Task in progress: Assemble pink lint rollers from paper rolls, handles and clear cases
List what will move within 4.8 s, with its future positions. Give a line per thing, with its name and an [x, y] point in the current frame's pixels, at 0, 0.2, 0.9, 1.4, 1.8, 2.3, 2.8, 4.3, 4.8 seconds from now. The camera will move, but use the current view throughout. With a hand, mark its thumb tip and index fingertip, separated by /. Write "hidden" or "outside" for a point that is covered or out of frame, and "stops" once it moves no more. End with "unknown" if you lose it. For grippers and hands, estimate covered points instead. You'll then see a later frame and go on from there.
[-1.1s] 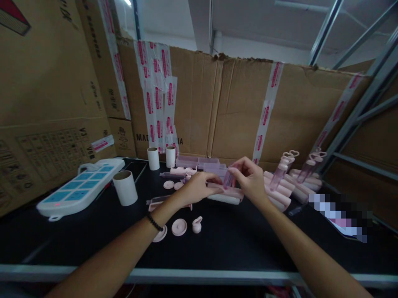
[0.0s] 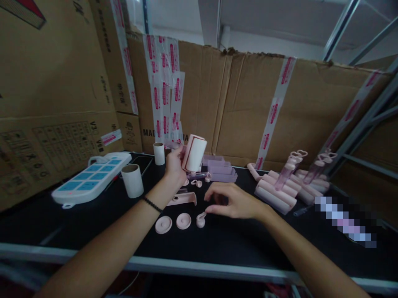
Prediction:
pink lint roller: [193, 154] [195, 159] [204, 184] [200, 187] [187, 168] [182, 167] [180, 167] [180, 163] [199, 161]
pink heart-loop cap: [201, 220] [200, 219] [233, 161] [239, 159] [229, 167] [227, 170] [227, 172] [227, 164] [171, 120]
right hand: [208, 212]/[208, 204] [198, 226]/[199, 217] [237, 159]/[239, 162] [241, 158]/[244, 159] [231, 168]/[233, 168] [230, 172]/[228, 177] [231, 174]/[230, 180] [230, 161]/[231, 178] [209, 183]/[212, 165]

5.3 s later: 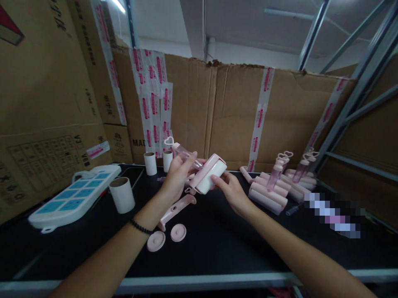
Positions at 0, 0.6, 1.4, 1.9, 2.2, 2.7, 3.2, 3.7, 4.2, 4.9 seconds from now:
pink lint roller: [207, 174] [195, 166] [195, 168] [195, 167] [199, 169] [203, 171] [207, 174] [209, 175] [221, 162] [208, 174]
pink heart-loop cap: [173, 145] [160, 151] [162, 153] [157, 149] [159, 140] [164, 139] [170, 141] [175, 142] [234, 119] [251, 164]
clear purple case: [216, 183] [216, 183] [216, 179] [226, 169] [220, 177] [222, 177] [223, 178] [216, 177] hidden [203, 171]
left hand: [198, 151]/[197, 158] [178, 148]/[184, 154] [178, 151]/[189, 156] [177, 146]/[182, 152] [184, 145]/[184, 152] [190, 148]/[188, 153] [196, 152]/[193, 156] [200, 153]/[197, 157] [211, 165]/[204, 155] [200, 157]/[197, 154]
right hand: [211, 178]/[209, 173] [224, 176]/[226, 167] [217, 184]/[224, 176] [232, 164]/[233, 160] [222, 173]/[223, 164] [218, 177]/[220, 165] [217, 177]/[219, 166] [217, 176]/[220, 167] [229, 170]/[227, 161] [216, 175]/[216, 171]

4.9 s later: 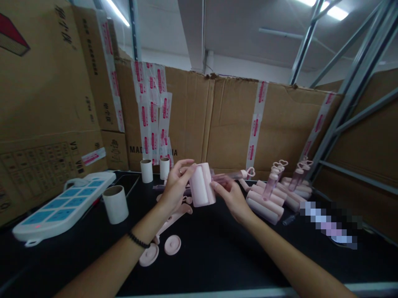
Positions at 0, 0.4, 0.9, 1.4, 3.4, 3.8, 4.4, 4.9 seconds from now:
pink lint roller: [205, 184] [223, 195] [256, 216] [258, 213] [259, 222] stops
pink heart-loop cap: [247, 174] [258, 164] [270, 183] stops
clear purple case: [198, 187] [221, 201] [252, 222] [256, 219] hidden hidden [258, 227] [258, 227]
white paper roll: [116, 204] [116, 204] [116, 204] [116, 204] [180, 161] [192, 177] [173, 165] [176, 167]
pink round end cap: [173, 245] [173, 245] [173, 245] [173, 245] [173, 245] [173, 245] [173, 245] [183, 223]
left hand: [197, 166]/[194, 163] [213, 183]/[211, 181] [209, 180]/[208, 178] [206, 178]/[204, 176] [176, 166]/[179, 166] [201, 182]/[200, 176] [175, 158]/[180, 164] [183, 164]/[183, 165]
right hand: [213, 184]/[213, 180] [222, 201]/[228, 186] [257, 225]/[259, 213] [260, 220]/[268, 210] [191, 155]/[193, 157] [200, 172]/[201, 173] [174, 268]/[171, 238] [185, 234]/[185, 218]

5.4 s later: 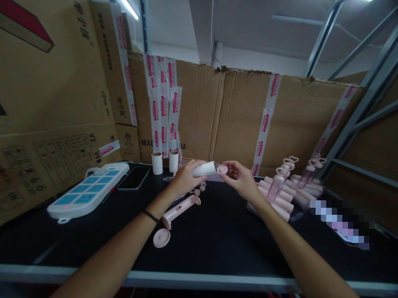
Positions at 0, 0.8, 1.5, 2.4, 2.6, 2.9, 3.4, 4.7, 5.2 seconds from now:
white paper roll: [204, 170] [209, 171] [191, 162] [183, 162] [183, 163] [191, 165] [200, 166] [190, 163] [201, 166]
pink round end cap: [162, 238] [162, 238] [162, 238] [185, 238] [190, 220] [210, 181] [210, 178] [205, 210] [213, 175]
left hand: [206, 178]/[209, 165] [211, 180]/[214, 166] [196, 157]/[188, 150] [182, 152]/[177, 153] [183, 153]/[174, 154] [194, 156]/[180, 156] [204, 161]/[188, 156] [195, 155]/[180, 156] [204, 160]/[192, 157]
right hand: [221, 175]/[222, 166] [220, 175]/[219, 164] [210, 189]/[205, 178] [186, 254]/[185, 232] [193, 231]/[190, 216] [206, 188]/[210, 179] [209, 182]/[211, 175] [207, 217]/[206, 207] [211, 180]/[217, 173]

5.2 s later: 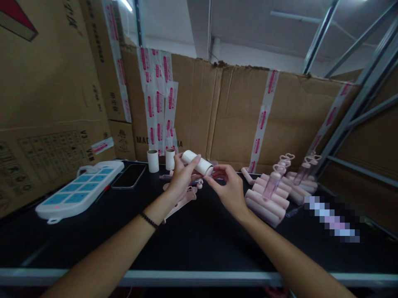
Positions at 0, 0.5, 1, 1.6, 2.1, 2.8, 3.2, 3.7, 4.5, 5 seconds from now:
white paper roll: [197, 163] [201, 165] [200, 166] [170, 156] [183, 164] [206, 177] [209, 178] [209, 180] [204, 181] [209, 182]
pink round end cap: [210, 172] [211, 175] [202, 181] hidden hidden hidden hidden hidden hidden hidden
pink roller frame: [182, 203] [182, 203] [182, 203] [176, 217] [218, 172] [217, 178] [219, 178] [220, 185] [214, 190] [218, 190]
left hand: [200, 157]/[188, 155] [204, 160]/[193, 156] [201, 162]/[197, 151] [167, 147]/[168, 144] [180, 154]/[180, 153] [204, 168]/[202, 165] [209, 169]/[208, 165] [212, 169]/[213, 165] [216, 178]/[214, 169] [219, 178]/[219, 163]
right hand: [208, 178]/[213, 170] [212, 177]/[214, 179] [201, 182]/[210, 178] [181, 219]/[183, 211] [217, 165]/[212, 171] [218, 169]/[210, 177] [222, 170]/[211, 173] [222, 164]/[218, 171] [220, 165]/[216, 175] [227, 165]/[223, 176]

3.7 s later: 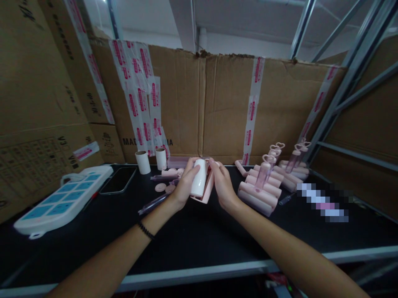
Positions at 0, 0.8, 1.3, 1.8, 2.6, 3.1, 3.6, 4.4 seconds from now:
white paper roll: [199, 178] [194, 179] [198, 180] [193, 172] [161, 164] [154, 162] [161, 164] [174, 168]
pink roller frame: [208, 182] [202, 188] [206, 187] [202, 174] [168, 161] [159, 157] [166, 160] [182, 167]
left hand: [201, 166]/[203, 162] [205, 175]/[203, 166] [208, 175]/[208, 159] [199, 161]/[196, 158] [160, 144]/[164, 154] [153, 147]/[155, 150] unknown
right hand: [211, 160]/[208, 168] [209, 162]/[206, 172] [216, 161]/[213, 172] [215, 163]/[203, 165] [200, 172]/[194, 168] [183, 185]/[181, 182] [197, 166]/[197, 164] [205, 169]/[203, 165]

